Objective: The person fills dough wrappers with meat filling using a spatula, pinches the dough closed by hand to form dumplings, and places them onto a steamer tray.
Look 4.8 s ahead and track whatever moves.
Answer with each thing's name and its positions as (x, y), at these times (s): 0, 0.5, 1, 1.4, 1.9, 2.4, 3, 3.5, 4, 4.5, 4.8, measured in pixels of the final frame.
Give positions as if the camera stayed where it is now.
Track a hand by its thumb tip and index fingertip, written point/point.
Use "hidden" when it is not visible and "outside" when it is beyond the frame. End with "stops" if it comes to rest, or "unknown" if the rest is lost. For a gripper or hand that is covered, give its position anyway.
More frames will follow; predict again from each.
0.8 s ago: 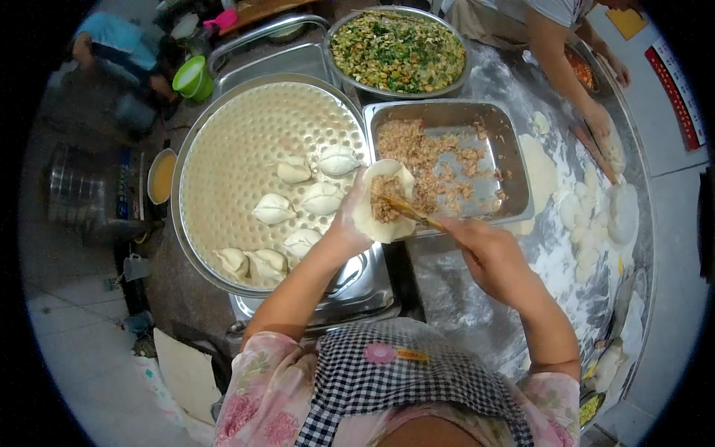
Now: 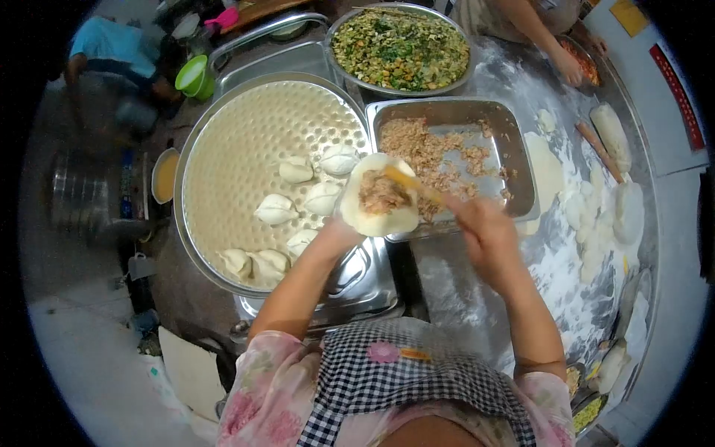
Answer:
wooden spatula: (418, 187) (422, 212) hidden hidden hidden (427, 212) stops
dough wrapper with meat filling (dumpling): (380, 196) (362, 174) (405, 232) (376, 270) (312, 300) (295, 271) (300, 316) (237, 259) (238, 226) stops
left hand: (402, 216)/(388, 166) (381, 176)/(363, 140) (408, 266)/(417, 193) (343, 295)/(376, 236) (292, 299)/(312, 275) (293, 280)/(299, 257) (279, 300)/(299, 290) (213, 241)/(226, 234) (228, 222)/(230, 212) (220, 186)/(220, 164) (471, 154)/(466, 141)
right hand: (469, 225)/(448, 197) (478, 238)/(458, 212) (401, 256)/(412, 198) (412, 280)/(409, 255) (322, 296)/(328, 288) (304, 265)/(311, 259) (290, 298)/(286, 285) (228, 250)/(231, 242) (238, 238)/(250, 223) (270, 243)/(273, 215) (446, 282)/(458, 252)

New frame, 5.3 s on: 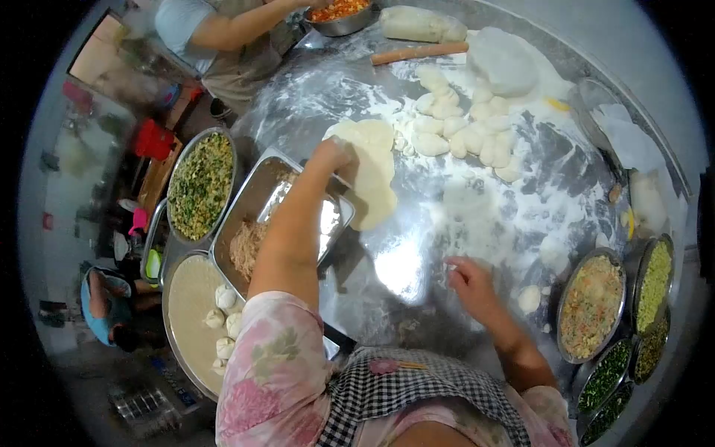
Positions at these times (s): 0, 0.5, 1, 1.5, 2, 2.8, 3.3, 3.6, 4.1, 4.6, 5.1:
wooden spatula: (273, 292) (273, 292) (273, 292) (262, 290) (272, 280) (272, 284) (267, 220) (280, 264) (272, 260) (281, 285) (278, 291)
round dough wrapper: (370, 165) (372, 165) (323, 257) (251, 349) (267, 340) (267, 339) (257, 341) stops
left hand: (355, 162)/(346, 154) (363, 155)/(360, 147) (309, 266)/(307, 236) (266, 344)/(253, 328) (277, 338)/(265, 317) (275, 334)/(263, 315) (265, 330)/(259, 325) (267, 331)/(263, 325) (261, 338)/(256, 333) (268, 337)/(260, 321) (262, 333)/(259, 327)
right hand: (451, 275)/(445, 262) (412, 240)/(409, 231) (321, 260)/(322, 242) (280, 290)/(281, 283) (282, 274)/(285, 272) (282, 262)/(285, 261) (284, 222)/(288, 219) (288, 248)/(294, 244) (287, 247)/(289, 246) (292, 275)/(292, 274) (283, 284)/(281, 286)

